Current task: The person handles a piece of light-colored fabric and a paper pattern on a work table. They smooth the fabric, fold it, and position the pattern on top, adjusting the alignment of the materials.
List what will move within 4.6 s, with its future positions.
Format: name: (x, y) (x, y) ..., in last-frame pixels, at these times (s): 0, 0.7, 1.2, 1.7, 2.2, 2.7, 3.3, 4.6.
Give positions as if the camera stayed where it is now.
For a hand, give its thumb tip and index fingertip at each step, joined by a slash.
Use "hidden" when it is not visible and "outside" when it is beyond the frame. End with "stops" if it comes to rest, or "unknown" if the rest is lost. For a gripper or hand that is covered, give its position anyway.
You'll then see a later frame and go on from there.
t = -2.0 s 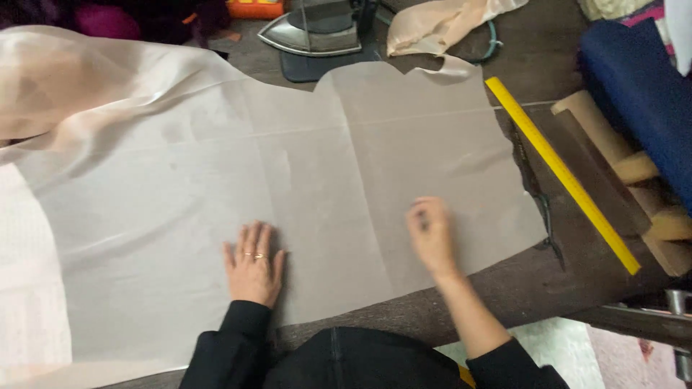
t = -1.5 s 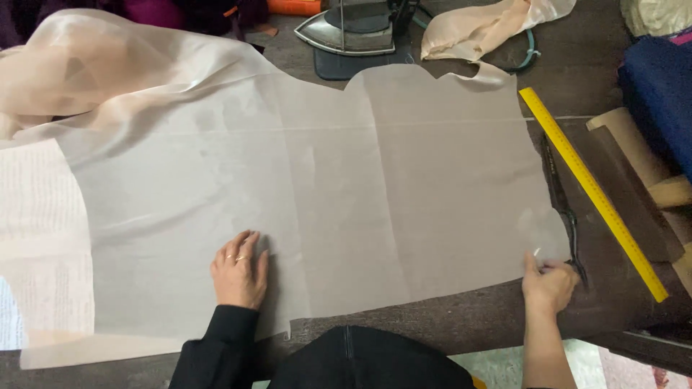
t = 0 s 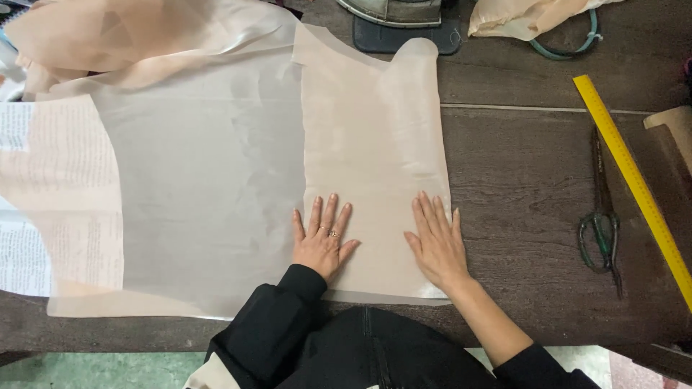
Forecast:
sheer peach fabric: (270, 151) (269, 158) (268, 156) (251, 159) (247, 161) (241, 163) (217, 156) (214, 150)
printed paper pattern with brown strips on one side: (38, 192) (38, 192) (38, 192) (38, 192) (38, 192) (38, 192) (38, 192) (3, 205)
left hand: (359, 241)/(349, 206) (311, 253)/(296, 253) (270, 253)/(262, 256) (275, 270)/(262, 277) (282, 270)/(269, 275) (281, 285)/(267, 287) (285, 291)/(270, 296) outside
right hand: (406, 233)/(414, 202) (440, 212)/(442, 198) (445, 233)/(449, 220) (436, 235)/(439, 219) (433, 223)/(436, 209) (436, 243)/(442, 233) (419, 247)/(430, 243) (285, 246)/(289, 244)

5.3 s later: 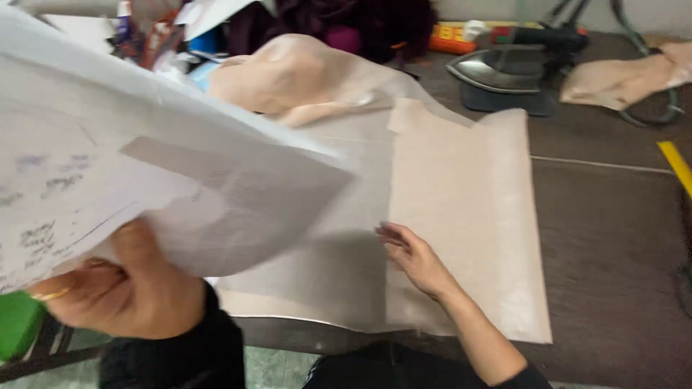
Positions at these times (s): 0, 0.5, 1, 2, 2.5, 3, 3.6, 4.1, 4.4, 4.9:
printed paper pattern with brown strips on one side: (141, 151) (384, 128) (457, 223) (452, 228) (458, 230) (452, 229) stops
left hand: (117, 211)/(80, 226) (402, 188)/(372, 164) (403, 265)/(394, 256) (378, 258)/(374, 255) (382, 261)/(377, 256) (381, 269)/(374, 262) (391, 267)/(384, 261) (389, 254)/(386, 261) stops
right hand: (387, 246)/(381, 225) (675, 221)/(662, 192) (533, 243)/(524, 244) (532, 245)/(526, 248) (532, 249)/(529, 250) (531, 253)/(529, 250) (528, 252)/(526, 252) stops

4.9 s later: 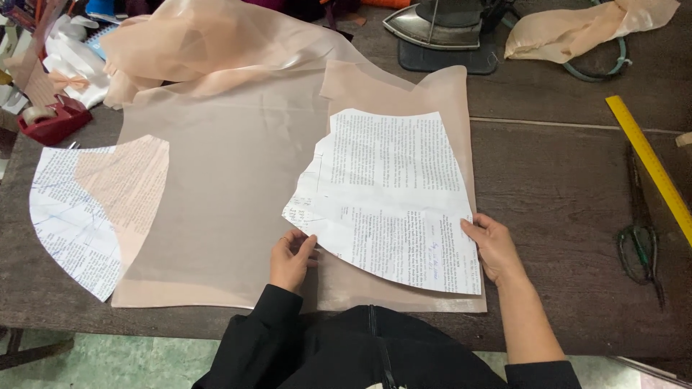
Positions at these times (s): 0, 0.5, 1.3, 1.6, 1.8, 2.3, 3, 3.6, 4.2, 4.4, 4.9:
printed paper pattern with brown strips on one side: (385, 200) (395, 205) (401, 204) (398, 205) (397, 205) (399, 206) (392, 209) (388, 208) (388, 209) (389, 208) (423, 202)
left hand: (315, 236)/(311, 237) (330, 263)/(325, 265) (308, 251)/(304, 259) (302, 242)/(301, 249) (295, 228)/(296, 232) (299, 231)/(297, 232) (286, 233)/(295, 233) (293, 235)/(293, 233) (294, 236)/(294, 234) (295, 235)/(293, 233) (315, 230)/(319, 227)
right hand: (460, 222)/(460, 219) (467, 221)/(469, 216) (472, 218)/(471, 217) (470, 216)/(470, 215) (477, 216)/(476, 215) (463, 230)/(468, 235) (463, 232)/(467, 229) (462, 229)/(467, 231) (458, 229)/(464, 225) (462, 227)/(466, 223) (510, 214)/(520, 207)

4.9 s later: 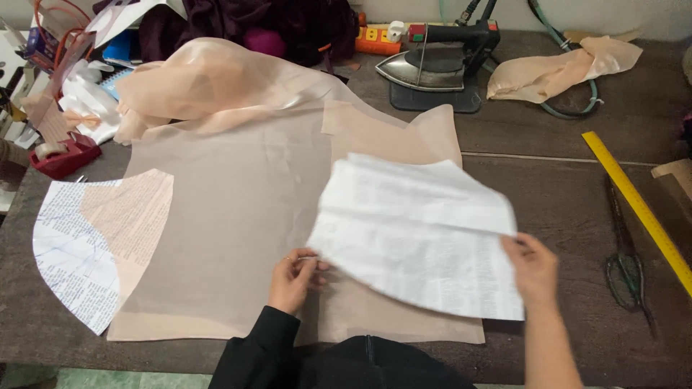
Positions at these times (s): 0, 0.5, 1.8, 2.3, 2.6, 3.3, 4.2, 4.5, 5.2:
sheer peach fabric: (289, 186) (289, 186) (287, 165) (267, 172) (265, 174) (282, 195) (278, 192) stops
printed paper pattern with brown strips on one side: (416, 232) (546, 236) (464, 131) (464, 131) (464, 131) (537, 233) (475, 159) (356, 212) (366, 230)
left hand: (314, 259)/(318, 256) (329, 286)/(308, 284) (330, 292)/(321, 303) (288, 280)/(282, 292) (287, 279)/(280, 291) (283, 283)/(273, 295) (295, 265)/(297, 267) (251, 262)/(284, 257) (282, 265)/(275, 257)
right hand: (500, 242)/(509, 236) (625, 283)/(633, 282) (334, 99)/(334, 98) (297, 88)/(296, 85) (379, 109)/(374, 101) (556, 299)/(607, 297) (574, 212)/(584, 184) (434, 252)/(438, 235) (443, 257)/(443, 269)

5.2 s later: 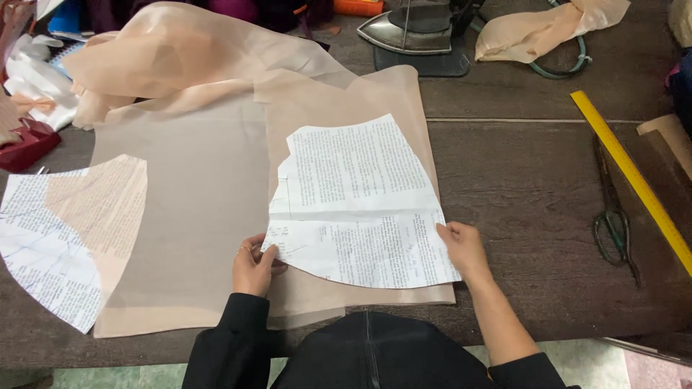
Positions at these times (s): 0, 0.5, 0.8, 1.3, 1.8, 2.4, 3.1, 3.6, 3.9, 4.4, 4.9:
printed paper pattern with brown strips on one side: (359, 205) (356, 209) (354, 208) (360, 212) (359, 211) (361, 216) (213, 100) (243, 178) (250, 192) (244, 195) (240, 193)
left hand: (273, 248)/(265, 240) (272, 248)/(262, 237) (272, 248)/(262, 237) (271, 256)/(254, 247) (275, 260)/(259, 257) (290, 267)/(270, 226) (168, 181)/(172, 171) (245, 237)/(250, 234) (248, 245)/(250, 244) (246, 248)/(247, 249) (243, 244)/(244, 244)
right hand: (437, 228)/(437, 240) (432, 240)/(434, 252) (427, 240)/(429, 242) (435, 237)/(436, 239) (430, 239)/(438, 242) (440, 228)/(444, 237) (415, 220)/(401, 223) (412, 235)/(404, 233) stops

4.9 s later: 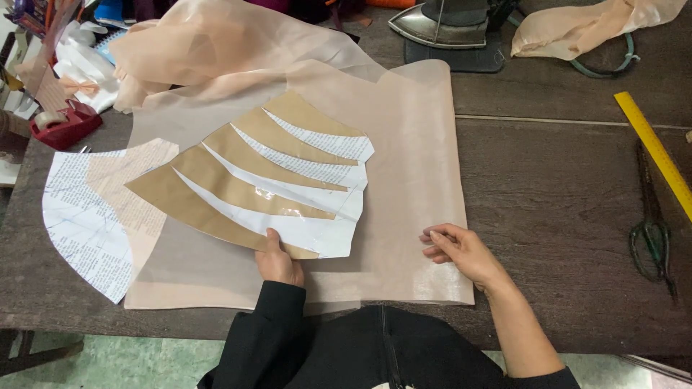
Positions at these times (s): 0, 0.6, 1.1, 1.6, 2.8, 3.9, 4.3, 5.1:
printed paper pattern with brown strips on one side: (266, 178) (264, 177) (262, 178) (260, 177) (318, 212) (327, 211) stops
left hand: (265, 229)/(266, 229) (266, 229)/(265, 228) (264, 229)/(262, 228) (265, 230)/(266, 230) (229, 265)/(225, 257) (358, 242)/(356, 224) (364, 233)/(358, 227) (361, 223)/(356, 220)
right hand: (432, 233)/(425, 231) (432, 233)/(425, 232) (429, 234)/(422, 232) (419, 233)/(412, 229) (404, 228)/(396, 210) (402, 227)/(402, 220) (402, 227)/(405, 222) (436, 241)/(419, 216)

